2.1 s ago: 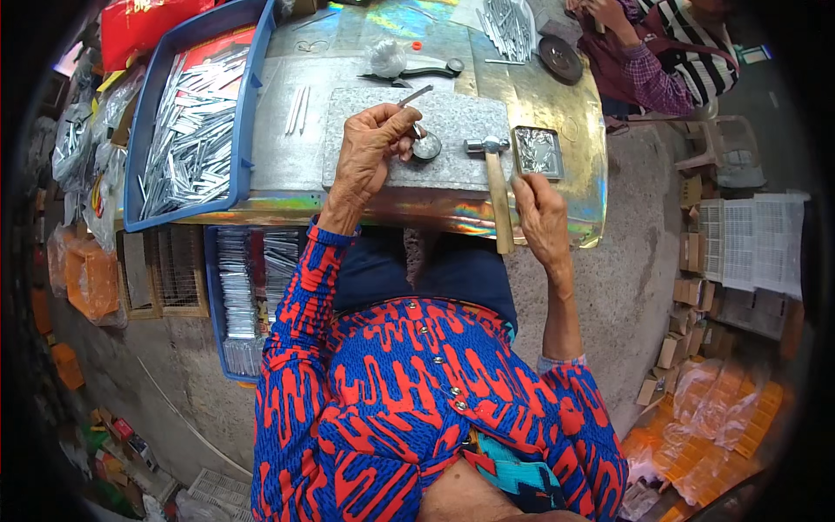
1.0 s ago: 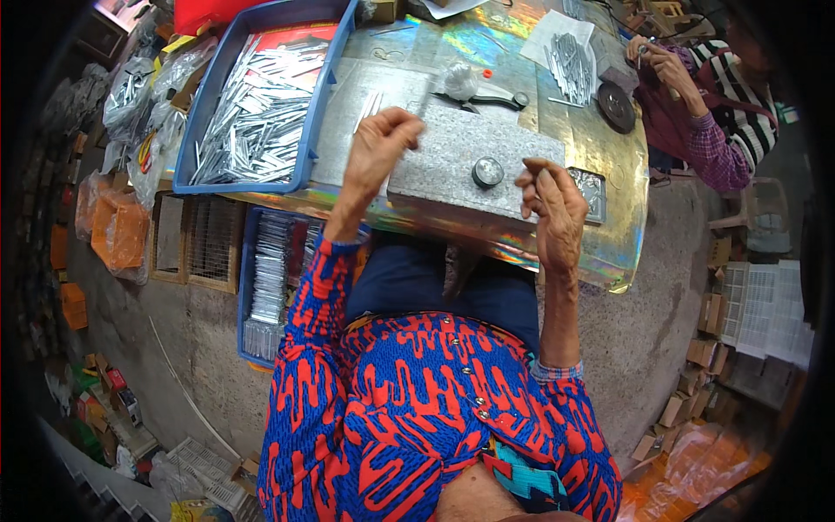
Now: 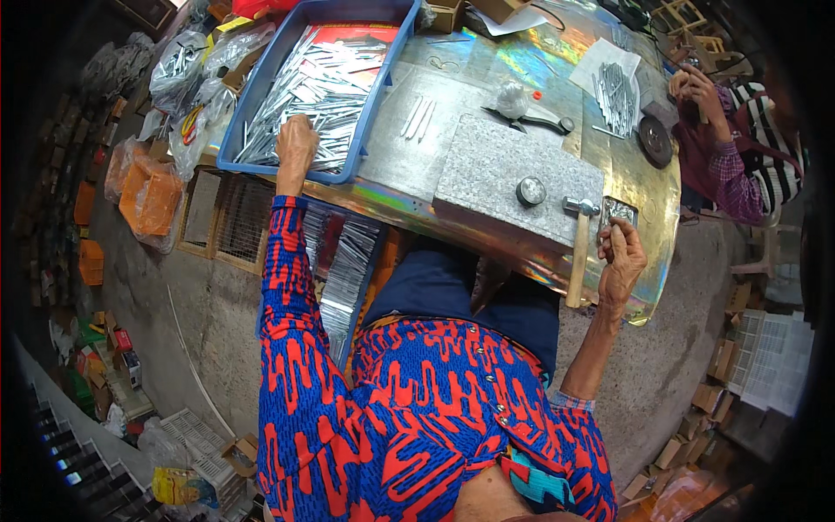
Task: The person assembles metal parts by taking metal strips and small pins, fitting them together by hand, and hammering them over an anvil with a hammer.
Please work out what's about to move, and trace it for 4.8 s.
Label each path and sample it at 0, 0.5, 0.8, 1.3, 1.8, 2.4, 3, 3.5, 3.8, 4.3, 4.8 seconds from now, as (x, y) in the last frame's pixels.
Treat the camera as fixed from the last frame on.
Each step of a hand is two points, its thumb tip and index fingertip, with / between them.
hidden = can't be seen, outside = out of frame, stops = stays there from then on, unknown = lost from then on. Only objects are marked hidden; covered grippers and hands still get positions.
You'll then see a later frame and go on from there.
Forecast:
thin silver metal strip: hidden hidden hidden hidden (327, 111) (444, 149) (513, 189) (534, 201) (537, 191) (533, 200) (533, 204)
left hand: (309, 128)/(308, 128) (310, 133)/(309, 131) (321, 128)/(315, 126) (341, 111)/(324, 120) (320, 101)/(322, 107) (437, 137)/(444, 140) (514, 181)/(515, 179) (537, 195)/(538, 193) (536, 183)/(538, 186) (525, 187)/(532, 193) (524, 190)/(529, 199)
right hand: (618, 228)/(612, 220) (617, 231)/(612, 225) (623, 226)/(619, 220) (613, 225)/(612, 225) (612, 219)/(617, 223) (624, 227)/(620, 230) (621, 228)/(619, 223) (621, 225)/(621, 225) (612, 226)/(610, 226) (567, 234)/(564, 221) (565, 233)/(566, 223)

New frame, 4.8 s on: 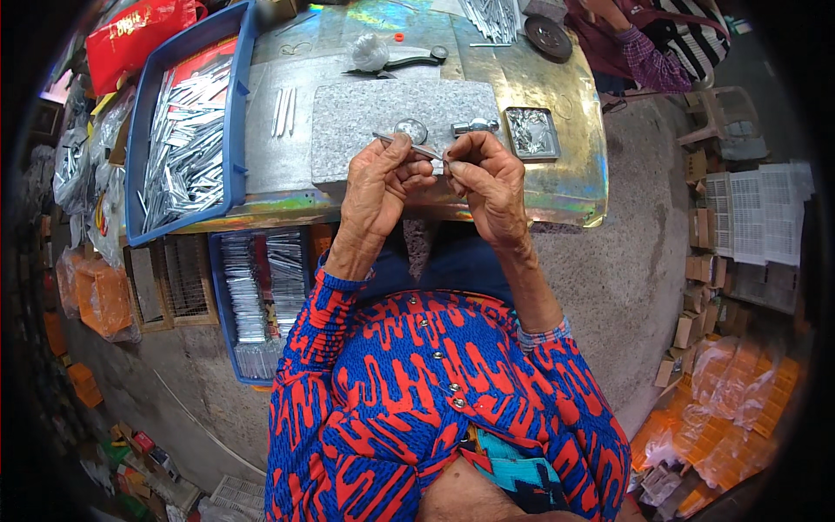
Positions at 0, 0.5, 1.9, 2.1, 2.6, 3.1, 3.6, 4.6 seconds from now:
thin silver metal strip: (410, 146) (398, 147) (382, 119) (379, 106) (384, 94) (387, 93) (412, 107) (418, 122)
left hand: (396, 137)/(407, 143) (397, 139)/(396, 140) (400, 124)/(400, 123) (393, 107)/(395, 109) (400, 99)/(400, 105) (403, 100)/(405, 105) (414, 120)/(406, 117) (413, 121)/(410, 122)
right hand: (456, 163)/(453, 151) (451, 170)/(448, 157) (427, 149)/(430, 136) (426, 148)/(425, 127) (450, 152)/(446, 138) (449, 152)/(445, 139) (451, 112)/(446, 100) (413, 143)/(425, 128)

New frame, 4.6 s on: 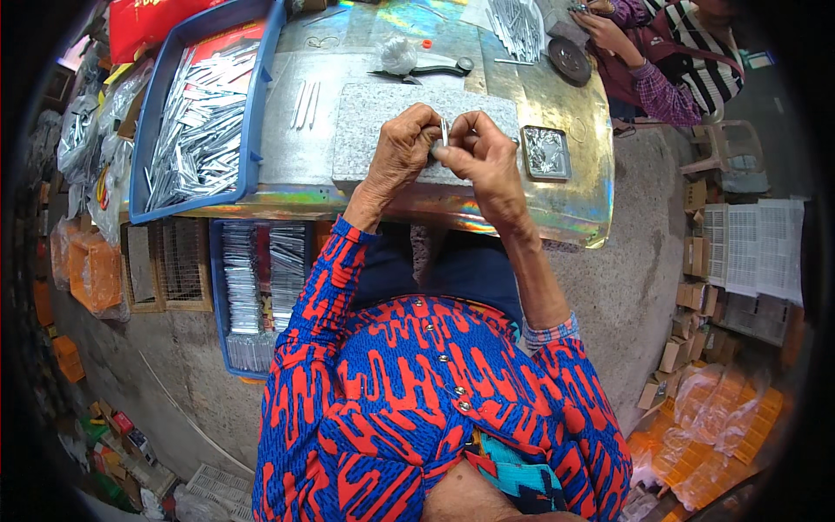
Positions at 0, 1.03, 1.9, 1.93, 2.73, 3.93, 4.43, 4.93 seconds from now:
ball-peen hammer with wooden handle: hidden (513, 157) (505, 177) (503, 177) hidden (501, 188) stops
thin silver metal strip: (444, 132) (442, 137) (441, 140) (440, 140) (455, 131) hidden (297, 103) (297, 103)
left hand: (437, 130)/(434, 130) (441, 129)/(442, 129) (441, 132)/(442, 134) (440, 131)/(440, 133) (450, 138)/(450, 150) (294, 105)/(293, 105) (236, 111)/(239, 107) (242, 136)/(238, 133)
right hand: (439, 152)/(452, 138) (513, 188)/(512, 179) (508, 194)/(510, 173) (507, 196)/(510, 173) (471, 129)/(457, 124) (496, 154)/(481, 151) (516, 152)/(503, 148) (539, 152)/(529, 149)

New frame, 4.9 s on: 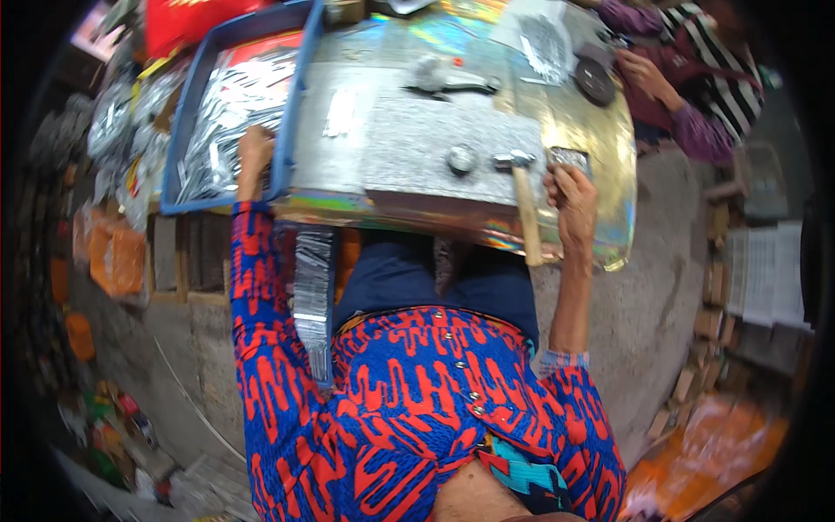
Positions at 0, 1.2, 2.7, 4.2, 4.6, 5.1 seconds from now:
thin silver metal strip: hidden hidden (454, 164) (474, 195) (483, 198) (441, 176)
left hand: (277, 138)/(274, 135) (260, 145)/(259, 142) (440, 149)/(443, 147) (462, 198)/(462, 197) (480, 203)/(481, 196) (467, 184)/(466, 173)
right hand: (562, 172)/(553, 169) (558, 170)/(563, 172) (508, 165)/(503, 166) (488, 187)/(491, 188) (500, 186)/(497, 190) (489, 182)/(483, 184)

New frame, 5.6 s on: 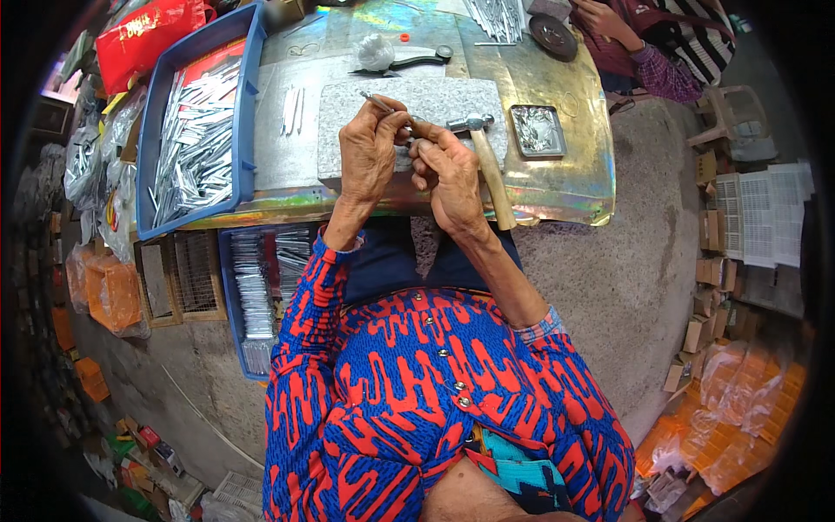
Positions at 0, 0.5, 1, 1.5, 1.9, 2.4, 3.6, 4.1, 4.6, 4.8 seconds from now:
ball-peen hammer with wooden handle: (488, 162) (488, 162) (488, 162) (488, 162) (488, 162) (484, 158) (496, 111) (496, 124) (499, 155) (505, 154)
thin silver metal strip: (384, 108) (388, 94) (405, 97) (411, 105) (420, 119) (423, 129) (427, 129) (426, 128) (391, 89) (409, 96)
right hand: (425, 143)/(415, 131) (448, 153)/(440, 140) (450, 137)/(442, 126) (410, 87)/(408, 99) (424, 132)/(428, 126) (481, 163)/(501, 149) (507, 150)/(520, 124) (502, 156)/(513, 140) (508, 172)/(519, 163) (482, 136)/(486, 121)

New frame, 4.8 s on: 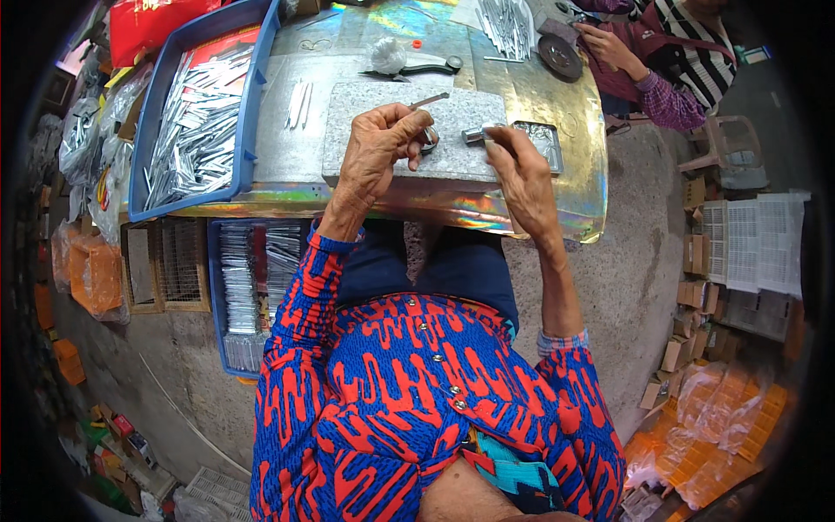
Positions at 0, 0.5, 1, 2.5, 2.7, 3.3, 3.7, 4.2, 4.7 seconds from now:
thin silver metal strip: (423, 103) (457, 124) (308, 89) (292, 102) stops
thin silver metal strip: hidden hidden hidden hidden hidden (216, 152) (209, 134) (192, 129) (288, 100)
left hand: (423, 115)/(426, 125) (448, 152)/(444, 164) (315, 109)/(313, 110) (240, 153)/(231, 157) (239, 157)/(226, 158) (230, 153)/(227, 145) (211, 140)/(211, 128) (189, 128)/(191, 118) (284, 102)/(293, 93)
right hand: (488, 150)/(493, 136) (483, 108)/(455, 115) (465, 121)/(444, 120) (555, 144)/(544, 135) (563, 142)/(557, 135) (547, 141)/(548, 129) (542, 140)/(545, 133) (539, 149)/(543, 151) (542, 148)/(541, 147)

